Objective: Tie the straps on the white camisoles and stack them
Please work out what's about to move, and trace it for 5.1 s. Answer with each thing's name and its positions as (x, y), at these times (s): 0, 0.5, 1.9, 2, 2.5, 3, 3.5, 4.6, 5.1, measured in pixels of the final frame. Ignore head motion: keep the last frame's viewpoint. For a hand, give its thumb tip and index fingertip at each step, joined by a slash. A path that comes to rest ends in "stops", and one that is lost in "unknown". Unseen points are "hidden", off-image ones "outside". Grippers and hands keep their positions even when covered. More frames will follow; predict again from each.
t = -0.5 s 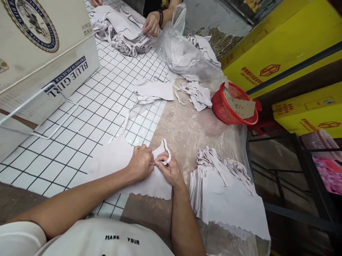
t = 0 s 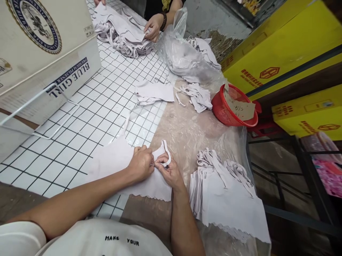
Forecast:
left hand: (151, 165)/(151, 167) (151, 165)/(152, 166) (152, 165)/(152, 167) (152, 165)/(153, 167) (152, 165)/(152, 167) (152, 165)/(153, 166) (153, 165)/(153, 167) (155, 165)/(155, 164) (155, 158)/(155, 161)
right hand: (156, 162)/(155, 165) (158, 165)/(158, 167) (155, 163)/(158, 169) (155, 163)/(158, 168) (155, 162)/(159, 168) (155, 162)/(159, 167) (155, 162)/(159, 168) (159, 158)/(160, 162) (169, 137)/(164, 138)

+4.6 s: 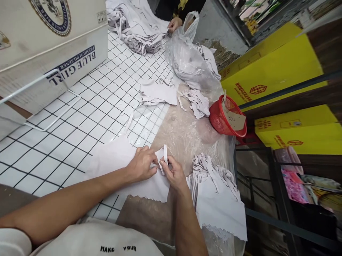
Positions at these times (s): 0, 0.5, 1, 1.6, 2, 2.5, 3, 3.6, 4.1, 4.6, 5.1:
white scalloped camisole: (128, 171) (133, 172) (136, 172) (134, 171) (131, 171) (127, 171) stops
left hand: (155, 166)/(156, 166) (157, 160)/(157, 163) (162, 151)/(158, 155) (162, 154)/(162, 157) (149, 166)/(150, 164) (152, 165)/(151, 169) stops
right hand: (161, 160)/(161, 164) (173, 140)/(167, 140) (173, 148)/(167, 154) (163, 153)/(160, 151) (163, 159)/(161, 159) (157, 164)/(154, 165) (160, 165)/(159, 165) (157, 165)/(154, 166) stops

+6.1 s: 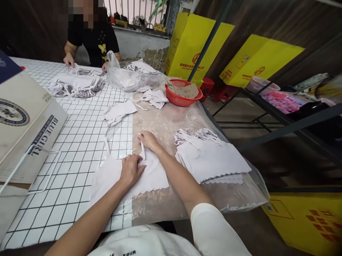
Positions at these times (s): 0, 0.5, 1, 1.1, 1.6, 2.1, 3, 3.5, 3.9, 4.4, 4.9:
white scalloped camisole: (131, 178) (130, 177) (127, 178) (125, 180) (126, 178) (124, 180) (126, 180) (123, 180) (119, 182) (123, 180) (124, 179)
left hand: (143, 164)/(142, 160) (158, 183)/(158, 167) (114, 164)/(119, 158) (114, 164)/(118, 159) (112, 165)/(118, 158) (112, 165)/(119, 160) (110, 164)/(119, 161) (109, 164)/(119, 166) (107, 165)/(120, 162) (107, 163)/(117, 155) (113, 162)/(116, 161)
right hand: (139, 135)/(139, 140) (139, 134)/(142, 134) (102, 148)/(105, 150) (103, 154)/(105, 156) (114, 148)/(114, 148) (112, 160)/(111, 162) (118, 175)/(125, 177) (101, 161)/(110, 163) (116, 181)/(118, 183) (115, 162)/(116, 163) (114, 157)/(115, 157)

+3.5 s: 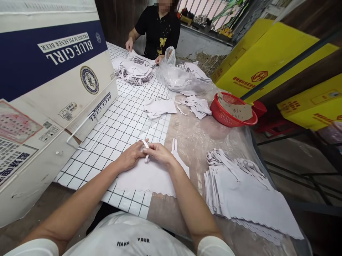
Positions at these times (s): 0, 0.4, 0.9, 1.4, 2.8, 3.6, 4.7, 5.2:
left hand: (141, 154)/(149, 159) (138, 153)/(151, 156) (140, 152)/(150, 148) (148, 155)/(150, 154) (145, 162)/(141, 157) (146, 161)/(143, 160) stops
right hand: (141, 150)/(144, 154) (154, 176)/(151, 177) (153, 156)/(149, 157) (151, 150)/(150, 150) (147, 153)/(147, 156) (145, 156)/(146, 159) (147, 158)/(147, 162) (147, 140)/(153, 139)

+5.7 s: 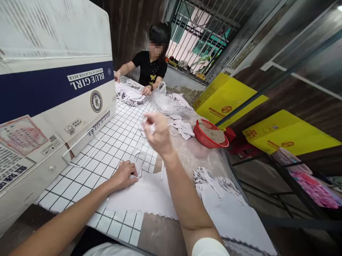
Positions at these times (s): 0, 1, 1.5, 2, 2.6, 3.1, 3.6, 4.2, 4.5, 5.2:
white scalloped camisole: (144, 193) (141, 202) (244, 187) (260, 227) (244, 228) (237, 218) (235, 214) stops
white scalloped camisole: (153, 127) (153, 127) (153, 127) (153, 127) (153, 127) (153, 127) (152, 127) (138, 150) (133, 153) (148, 173)
right hand: (140, 130)/(139, 122) (174, 210)/(179, 209) (264, 180)/(272, 182) unknown

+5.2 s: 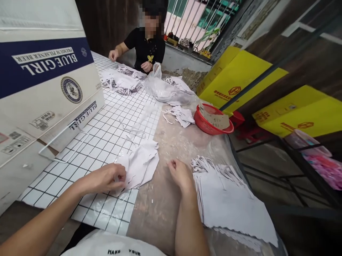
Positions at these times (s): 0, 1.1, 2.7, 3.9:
white scalloped camisole: (140, 165) (137, 162) (153, 191) (152, 126)
left hand: (126, 182)/(121, 184) (101, 164)/(96, 168) (123, 174)/(122, 168) (122, 124)/(113, 119)
right hand: (167, 161)/(169, 168) (176, 174)/(178, 176) (180, 193)/(178, 196) (193, 135)/(193, 136)

